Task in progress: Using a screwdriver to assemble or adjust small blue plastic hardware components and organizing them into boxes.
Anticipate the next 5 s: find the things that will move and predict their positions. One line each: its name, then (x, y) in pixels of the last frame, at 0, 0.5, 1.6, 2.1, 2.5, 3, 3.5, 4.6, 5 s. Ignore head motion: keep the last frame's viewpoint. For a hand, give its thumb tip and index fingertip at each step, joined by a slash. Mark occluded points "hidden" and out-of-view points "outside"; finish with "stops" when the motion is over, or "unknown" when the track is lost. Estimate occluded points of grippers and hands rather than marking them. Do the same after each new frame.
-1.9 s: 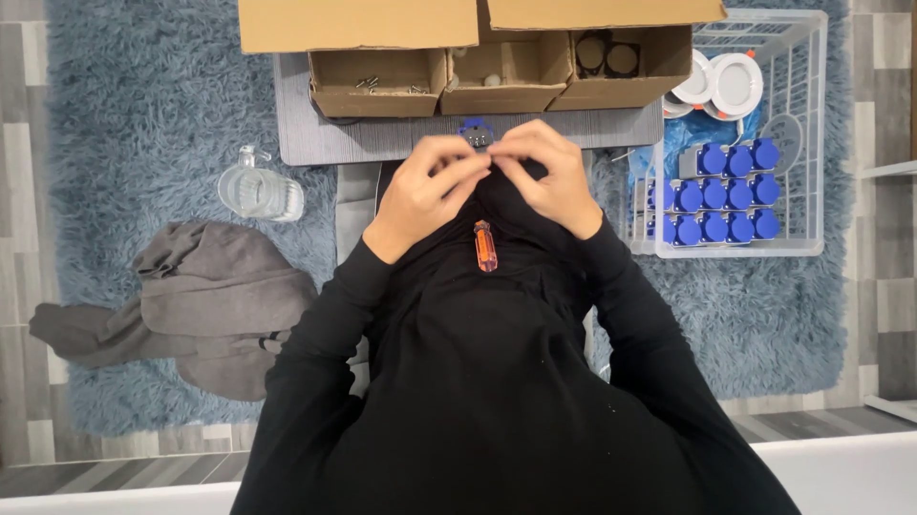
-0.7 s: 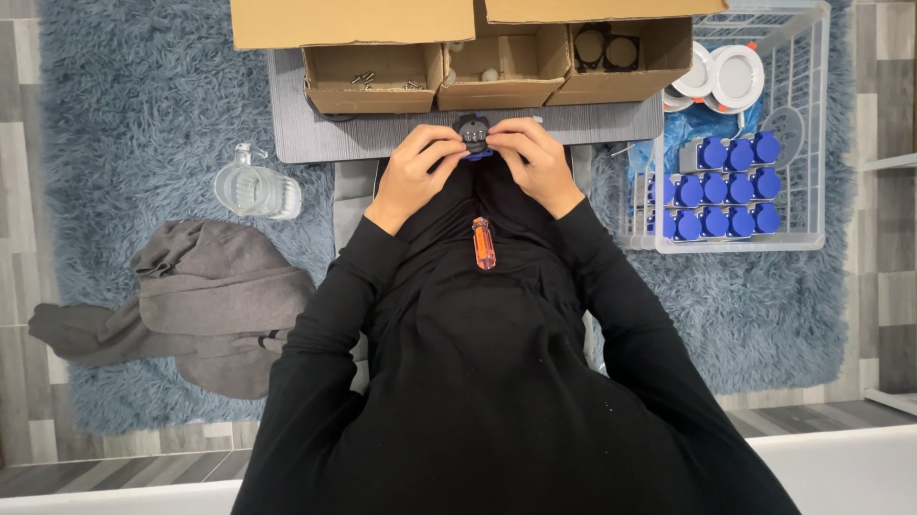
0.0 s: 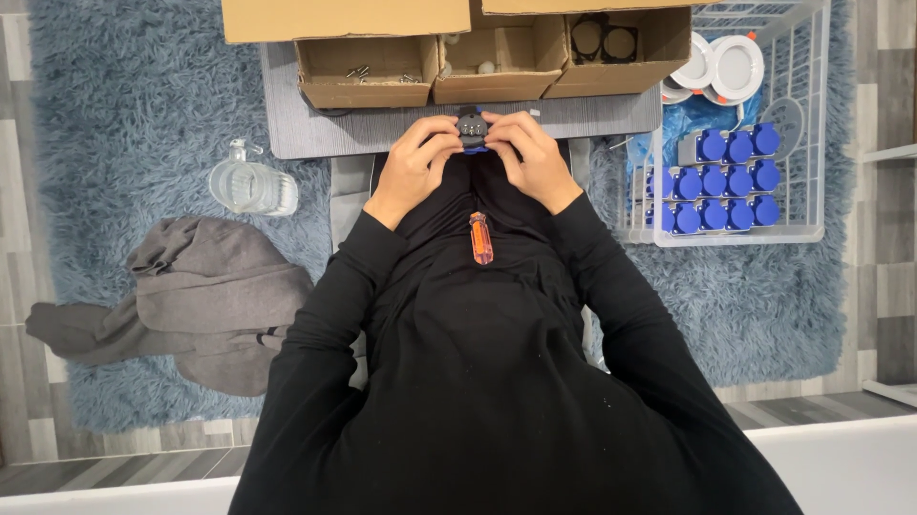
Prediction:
blue socket with flip lid: (471, 132) (468, 133) (465, 130) (473, 136) (474, 146) (475, 162) (472, 160) stops
black gasket ring: (471, 130) (468, 133) (465, 131) (473, 138) (474, 147) (477, 164) stops
left hand: (459, 142)/(458, 145) (477, 161)/(450, 136) (473, 151)/(444, 113) (477, 154)/(457, 119) (475, 163)/(461, 128) (463, 156)/(460, 150) (460, 168)/(467, 123) (457, 173)/(467, 133) (458, 177)/(468, 135)
right hand: (487, 137)/(484, 139) (488, 141)/(486, 142) (483, 144)/(482, 146) (492, 123)/(489, 115) (494, 135)/(493, 124) (491, 147)/(491, 130) (486, 139)/(481, 117) outside outside

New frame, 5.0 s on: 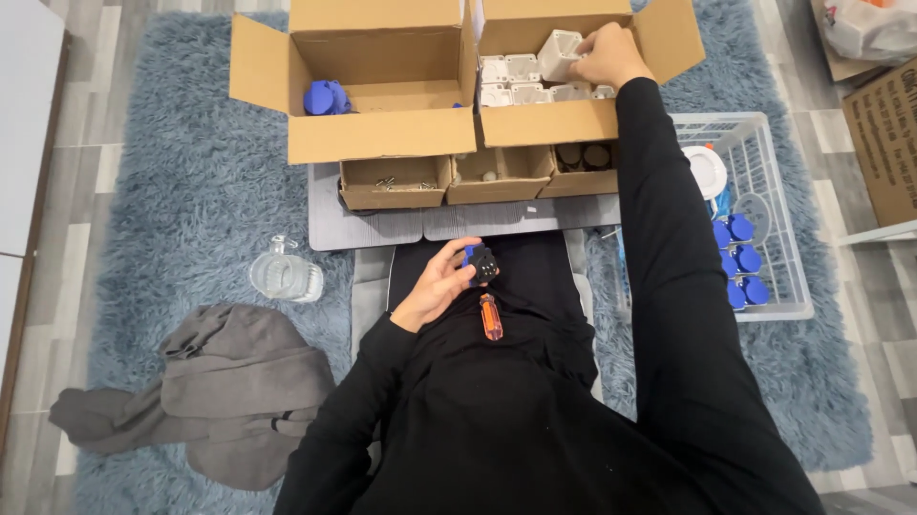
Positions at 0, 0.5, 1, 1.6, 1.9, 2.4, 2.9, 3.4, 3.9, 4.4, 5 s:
blue socket with flip lid: (480, 265) (482, 265) (484, 267) (478, 265) (467, 262) (481, 279) (490, 281) (486, 280) (461, 276) (455, 271) (456, 271)
white plastic housing: (605, 92) hidden hidden (649, 68) (590, 229) (502, 267) (506, 273) (502, 271) (472, 264) stops
left hand: (472, 275)/(479, 241) (476, 277)/(482, 242) (478, 281)/(484, 247) (476, 282)/(479, 241) (481, 286)/(471, 243) (494, 300)/(479, 260) (506, 302)/(498, 265) (503, 304)/(494, 260) (474, 264)/(471, 243) (476, 267)/(472, 248) (481, 272)/(473, 250)
right hand: (577, 72)/(582, 57) (565, 79)/(578, 69) (604, 92)/(614, 82) (675, 70)/(674, 49) (602, 225)/(602, 205) (500, 292)/(500, 237) (493, 302)/(496, 247) (491, 300)/(496, 248) (478, 298)/(475, 241) (474, 177)/(478, 174) (467, 169)/(484, 180)

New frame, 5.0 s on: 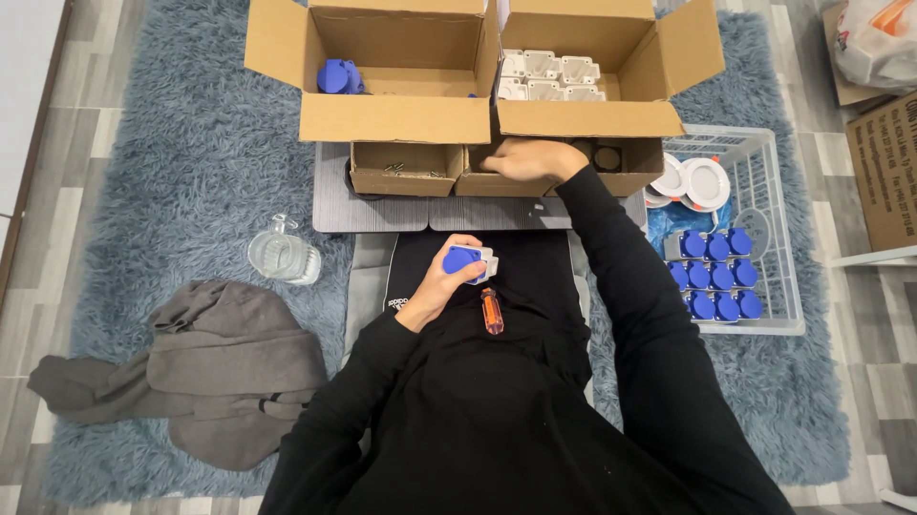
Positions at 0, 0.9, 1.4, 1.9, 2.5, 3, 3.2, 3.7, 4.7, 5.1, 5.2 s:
blue socket with flip lid: (463, 262) (455, 256) (460, 262) (485, 278) (500, 297) (463, 218) (470, 216) (474, 211) (484, 214) stops
white plastic housing: (481, 263) (473, 258) (475, 258) (483, 258) (500, 276) (469, 230) (470, 227) (472, 226) (479, 231) stops
orange-handled screwdriver: (491, 310) (491, 310) (491, 310) (491, 310) (491, 310) (490, 312) (504, 301) (587, 184) (548, 148) (574, 152) (574, 153)
left hand: (488, 265)/(481, 242) (475, 251)/(472, 235) (488, 267)/(475, 242) (514, 290)/(487, 247) (520, 306)/(515, 261) (487, 247)/(466, 200) (484, 235)/(468, 199) (494, 229)/(466, 193) (447, 193)/(425, 162) (428, 175)/(423, 155) (429, 174)/(427, 159)
right hand: (482, 160)/(496, 173) (493, 266)/(490, 251) (495, 269)/(494, 261) (507, 258)/(504, 267) (516, 243)/(501, 274) (497, 315)/(471, 302) (507, 302)/(489, 288) (582, 188)/(635, 166) (541, 151)/(572, 119) (571, 153)/(608, 123) (572, 154)/(609, 124)

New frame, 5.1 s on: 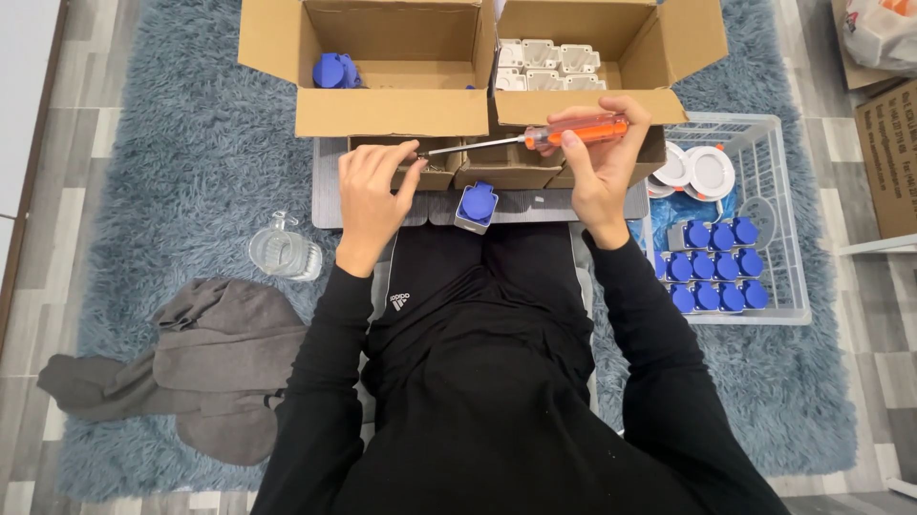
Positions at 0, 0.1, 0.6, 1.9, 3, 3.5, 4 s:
orange-handled screwdriver: (566, 136) (567, 137) (582, 141) (578, 162) (558, 115) (531, 121) (535, 121)
small metal screw: (421, 154) (422, 155) (424, 159) (425, 167) (497, 189) stops
left hand: (421, 162)/(414, 142) (421, 161)/(418, 146) (417, 168)/(420, 158) (412, 171)/(416, 163) (498, 224)/(483, 187) stops
right hand: (566, 137)/(602, 104) (566, 137)/(604, 106) (590, 137)/(629, 108) (582, 173)/(617, 149) (551, 129)/(578, 69) (530, 144)/(536, 77) (540, 145)/(526, 75)

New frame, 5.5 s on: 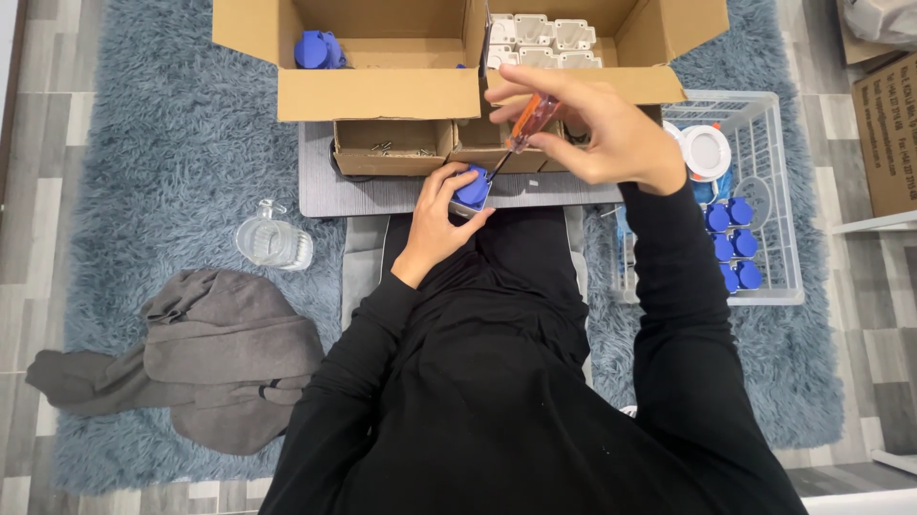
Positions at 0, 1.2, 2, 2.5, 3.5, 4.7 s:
right hand: (532, 143)/(505, 73) (487, 136)/(501, 72) (507, 139)/(490, 61) (486, 124)/(495, 64) (521, 142)/(493, 83) (506, 117)/(540, 83)

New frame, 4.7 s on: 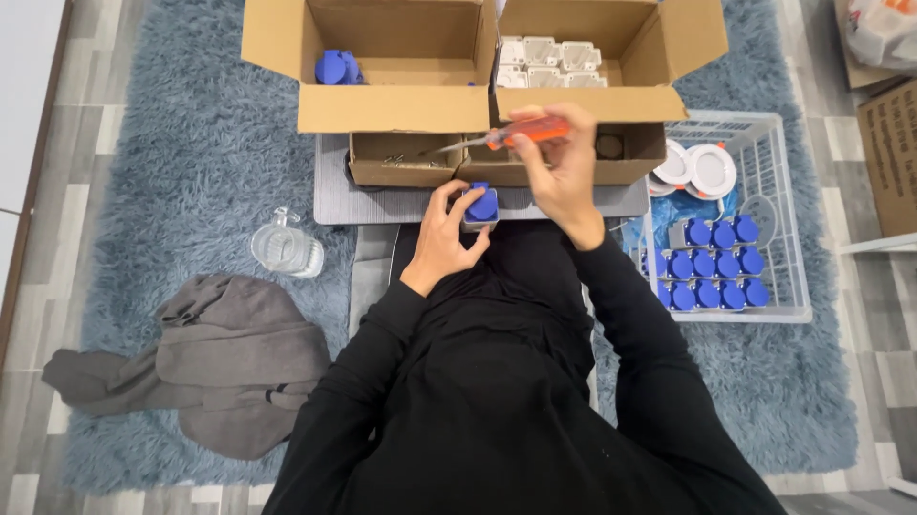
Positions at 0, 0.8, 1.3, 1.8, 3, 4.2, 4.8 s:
orange-handled screwdriver: (523, 133) (495, 151) (554, 140) (570, 140) (493, 153) (564, 138) (582, 149)
left hand: (491, 225)/(482, 188) (493, 217)/(466, 182) (432, 161)/(414, 135) (430, 161)/(433, 151) (426, 165)/(424, 153) (423, 167)/(421, 154) (444, 176)/(440, 168)
right hand: (513, 136)/(545, 104) (488, 153)/(505, 123) (556, 137)/(592, 110) (580, 136)/(617, 110) (475, 160)/(489, 128) (566, 141)/(609, 109) (575, 157)/(624, 121)

